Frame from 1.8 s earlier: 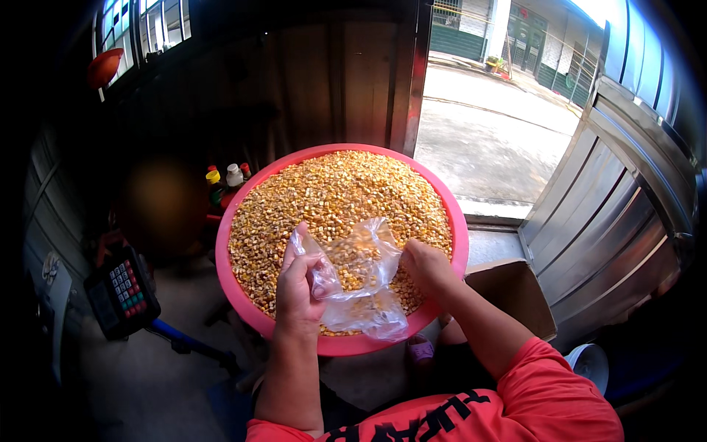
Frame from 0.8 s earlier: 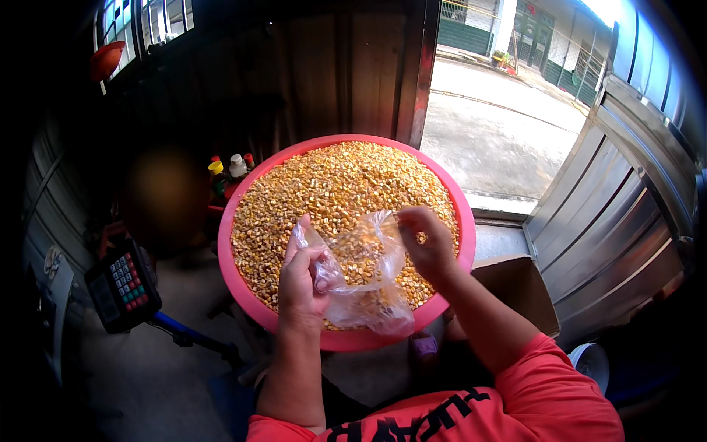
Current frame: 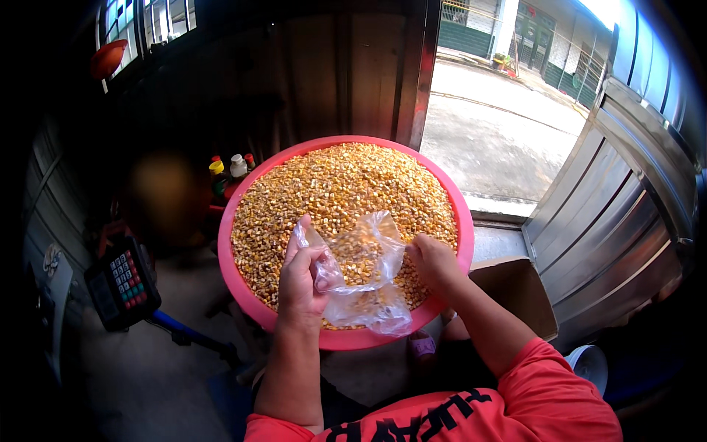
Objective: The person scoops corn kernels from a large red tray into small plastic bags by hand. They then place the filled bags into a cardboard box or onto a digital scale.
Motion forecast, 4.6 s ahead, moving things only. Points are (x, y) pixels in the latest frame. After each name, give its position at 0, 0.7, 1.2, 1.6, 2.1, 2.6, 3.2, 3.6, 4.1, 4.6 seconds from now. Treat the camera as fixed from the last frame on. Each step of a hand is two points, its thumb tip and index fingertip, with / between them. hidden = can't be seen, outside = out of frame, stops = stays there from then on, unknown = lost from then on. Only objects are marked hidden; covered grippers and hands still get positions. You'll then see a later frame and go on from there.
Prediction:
clear plastic bag: (360, 276) (359, 294) (360, 276) (358, 275) (356, 288) (356, 277) (356, 278) (356, 281) (356, 287) (360, 279)
right hand: (409, 246)/(419, 250) (338, 259)/(339, 253) (416, 256)/(418, 248) (397, 263)/(406, 263) (340, 228)/(352, 230) (403, 232)/(406, 225) (405, 255)/(413, 257) (366, 232)/(369, 237) (374, 252)/(374, 239) (407, 288)/(418, 280)

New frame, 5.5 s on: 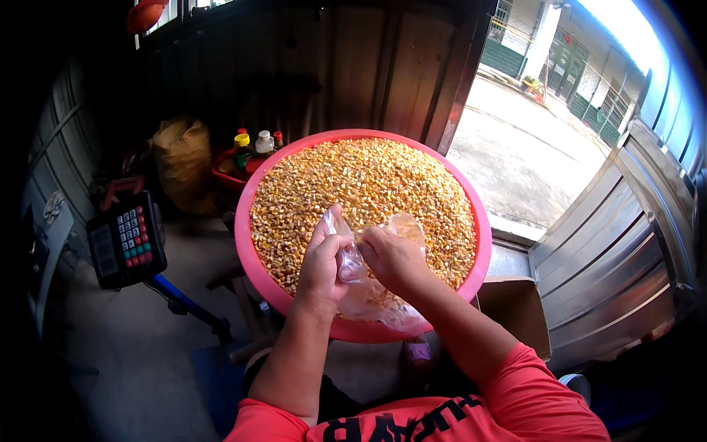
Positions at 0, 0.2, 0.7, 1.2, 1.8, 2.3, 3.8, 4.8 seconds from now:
clear plastic bag: (373, 287) (372, 290) (379, 273) (380, 274) (377, 274) (376, 289) (379, 274) (383, 274)
right hand: (363, 247)/(375, 248) (365, 256)/(368, 249) (431, 296)/(433, 278) (421, 277)/(428, 261) (413, 240)/(422, 238) (363, 263)/(364, 250) (418, 267)/(425, 264) (424, 242)/(425, 238)

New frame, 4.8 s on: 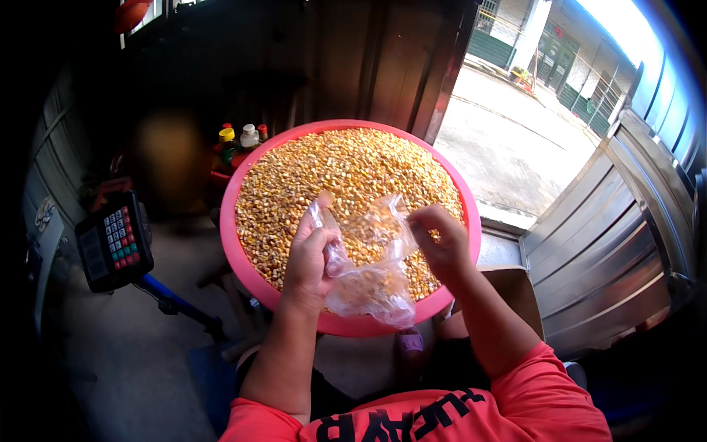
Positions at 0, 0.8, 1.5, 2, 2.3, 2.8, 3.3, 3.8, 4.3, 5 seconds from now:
clear plastic bag: (370, 265) (368, 264) (366, 280) (365, 263) (367, 263) (366, 264) (362, 277) (367, 266) (368, 266) (362, 282)
left hand: (332, 235)/(328, 201) (329, 233)/(324, 200) (322, 229)/(317, 198) (319, 228)/(314, 197) (326, 230)/(321, 199) (328, 231)/(323, 198) stops
right hand: (411, 231)/(412, 227) (404, 270)/(410, 263) (345, 256)/(345, 252) (439, 222)/(445, 214) (427, 246)/(439, 242) (427, 205)/(431, 210) (358, 233)/(361, 229) (426, 255)/(436, 247) (427, 246)/(432, 251) (354, 249)/(351, 243)

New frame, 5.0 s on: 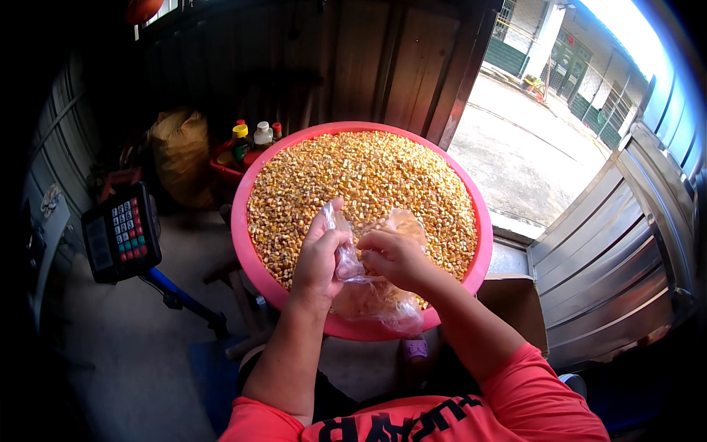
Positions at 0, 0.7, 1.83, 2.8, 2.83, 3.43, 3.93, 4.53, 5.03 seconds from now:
clear plastic bag: (376, 286) (382, 273) (402, 224) (400, 251) (399, 257) (386, 258) (397, 285) (375, 279) (374, 284)
left hand: (345, 235)/(343, 202) (352, 234)/(352, 204) (300, 132)/(325, 123) (305, 141)/(325, 126) (308, 147)/(326, 133) (316, 182)/(332, 160) (380, 209)/(393, 185) (356, 241)/(345, 211) (338, 251)/(334, 203)
right hand: (369, 253)/(365, 246) (414, 252)/(421, 239) (516, 154)/(509, 150) (512, 156)/(506, 142) (507, 159)/(501, 146) (484, 206)/(467, 188) (427, 278)/(425, 246) (412, 292)/(406, 285) (416, 302)/(418, 298)

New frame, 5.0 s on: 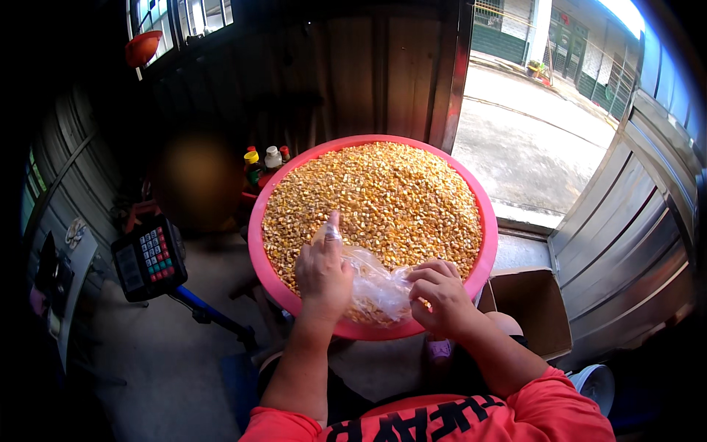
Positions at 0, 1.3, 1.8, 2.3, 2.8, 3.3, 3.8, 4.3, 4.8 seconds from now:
clear plastic bag: (376, 287) (368, 280) (367, 284) (361, 279) (354, 274) (363, 278) (372, 282) (373, 284) (374, 277)
left hand: (343, 260)/(333, 216) (332, 251)/(332, 227) (320, 249)/(324, 237) (308, 248)/(312, 232) (293, 246)/(297, 228) (308, 246)/(307, 231) (335, 249)/(334, 235) (333, 252)/(331, 237) (328, 251)/(325, 236)
right hand: (417, 301)/(418, 298) (388, 278)/(385, 250) (411, 273)/(405, 258) (414, 246)/(419, 249) (403, 263)/(411, 248) (420, 240)/(421, 246) (367, 227)/(373, 231) (355, 293)/(358, 295) (347, 274)/(346, 265)

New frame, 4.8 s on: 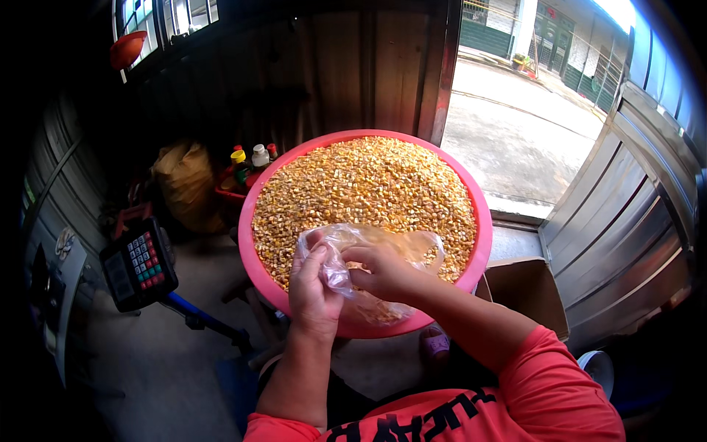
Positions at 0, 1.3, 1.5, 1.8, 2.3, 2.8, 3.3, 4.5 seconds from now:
clear plastic bag: (371, 274) (363, 270) (364, 275) (364, 271) (369, 272) (371, 269) (367, 275) (387, 281)
left hand: (322, 249)/(319, 233) (323, 247)/(319, 234) (321, 247)/(317, 234) (319, 247)/(315, 234) (319, 245)/(315, 233) (319, 247)/(315, 234) (320, 246)/(317, 232) (408, 247)/(407, 250)
right hand: (343, 272)/(341, 263) (373, 213)/(385, 215) (351, 264)/(355, 260) (405, 218)/(403, 214) (420, 262)/(430, 257) (433, 226)/(439, 229) (347, 264)/(356, 255) (418, 286)/(411, 267)

